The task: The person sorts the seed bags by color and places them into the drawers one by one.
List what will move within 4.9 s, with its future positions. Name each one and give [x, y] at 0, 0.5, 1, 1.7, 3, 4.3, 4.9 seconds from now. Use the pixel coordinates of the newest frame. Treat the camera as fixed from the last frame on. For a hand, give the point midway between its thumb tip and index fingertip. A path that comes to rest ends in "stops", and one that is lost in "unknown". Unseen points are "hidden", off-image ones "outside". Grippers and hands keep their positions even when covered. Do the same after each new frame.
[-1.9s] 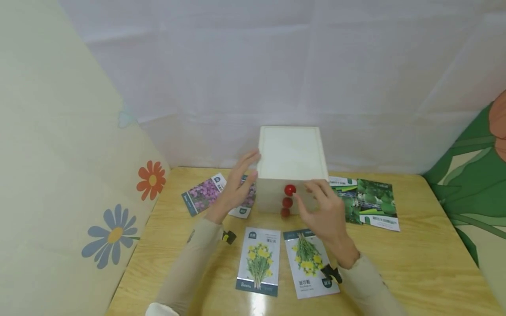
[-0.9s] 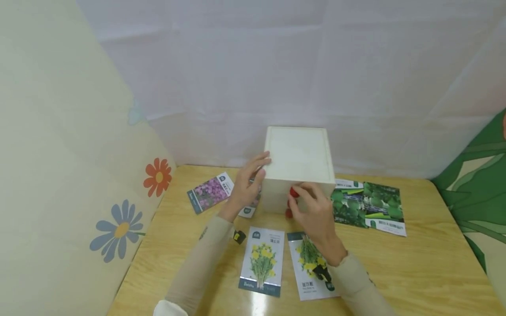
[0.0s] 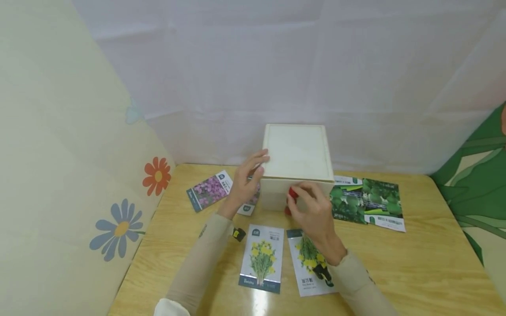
white plastic drawer with red knob: [295, 184] [295, 186] [296, 188] [296, 191] [296, 197] [296, 202] [297, 205]
right hand: [293, 193] [293, 198] [294, 202] [293, 208] [292, 221] [292, 237] [293, 242]

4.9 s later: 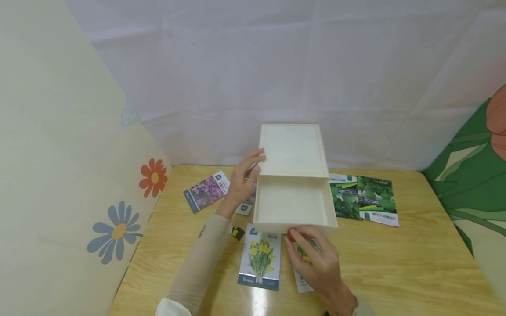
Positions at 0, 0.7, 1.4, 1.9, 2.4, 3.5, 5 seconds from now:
left hand: [264, 163] [264, 162] [265, 162] [259, 168] [254, 178] [264, 227] [250, 231]
right hand: [291, 239] [290, 248] [291, 252] [292, 264] [283, 270] [277, 283] [283, 282]

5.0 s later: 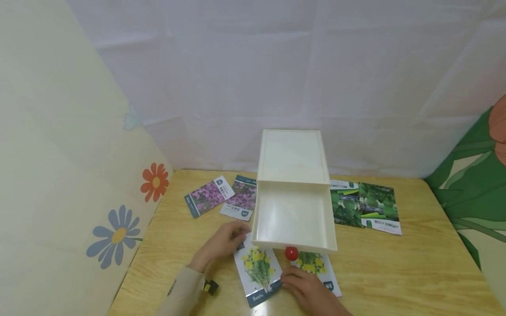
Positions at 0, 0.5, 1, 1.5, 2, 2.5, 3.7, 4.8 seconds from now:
yellow dandelion seed bag: [258, 268] [259, 270] [259, 273] [264, 275] [270, 274] [278, 274] [290, 287] [289, 287]
left hand: [250, 236] [247, 240] [245, 246] [245, 249] [248, 252] [253, 259] [252, 279] [249, 278]
right hand: [282, 289] [288, 287] [287, 284] [291, 285] [299, 285] [310, 282] [332, 291] [337, 292]

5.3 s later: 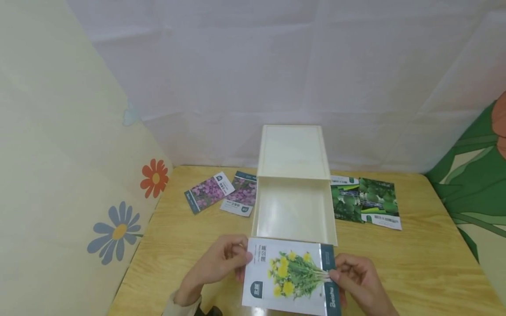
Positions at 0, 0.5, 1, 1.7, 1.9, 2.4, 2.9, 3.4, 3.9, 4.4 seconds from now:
yellow dandelion seed bag: [291, 275] [295, 261] [297, 249] [296, 232] [296, 225] [295, 212] [294, 202] [294, 196] [294, 190] [293, 186]
left hand: [250, 263] [255, 250] [256, 255] [257, 245] [257, 239] [259, 225] [260, 214] [260, 209] [261, 203] [262, 196]
right hand: [336, 276] [341, 263] [342, 254] [342, 242] [341, 242] [339, 235] [338, 224] [335, 217] [333, 211] [332, 203]

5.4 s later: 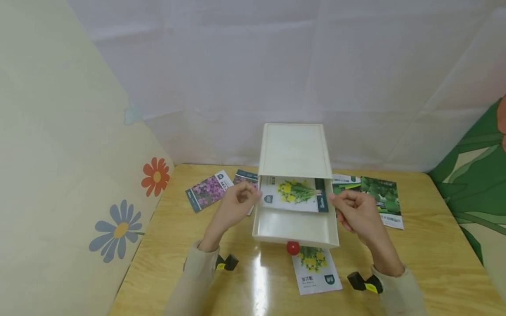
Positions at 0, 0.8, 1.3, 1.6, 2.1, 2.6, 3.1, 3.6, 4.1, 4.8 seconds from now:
yellow dandelion seed bag: [315, 262] [315, 262] [315, 262] [315, 262] [312, 264] [298, 272] [297, 273] [294, 275] [296, 280] [288, 277]
left hand: [262, 197] [255, 201] [253, 211] [254, 217] [260, 233] [277, 240] [280, 242] [278, 248] [275, 257] [264, 260]
right hand: [334, 202] [342, 206] [337, 226] [328, 238] [314, 251] [301, 269] [299, 273] [297, 276] [303, 260] [314, 273]

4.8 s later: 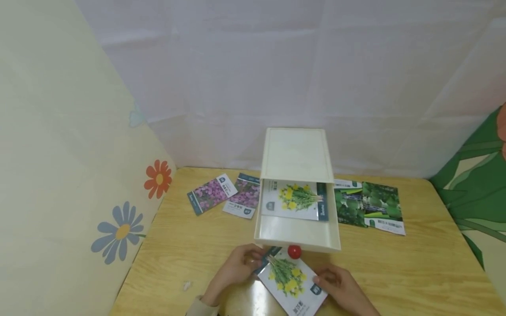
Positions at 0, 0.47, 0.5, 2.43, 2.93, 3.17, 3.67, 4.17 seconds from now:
yellow dandelion seed bag: [290, 280] [291, 277] [291, 277] [291, 289] [292, 290] [293, 289] [294, 278] [301, 263]
left hand: [265, 264] [265, 262] [265, 263] [260, 279] [258, 280] [257, 280] [257, 268] [259, 259]
right hand: [315, 277] [317, 282] [318, 281] [331, 297] [334, 297] [336, 296] [343, 286] [347, 263]

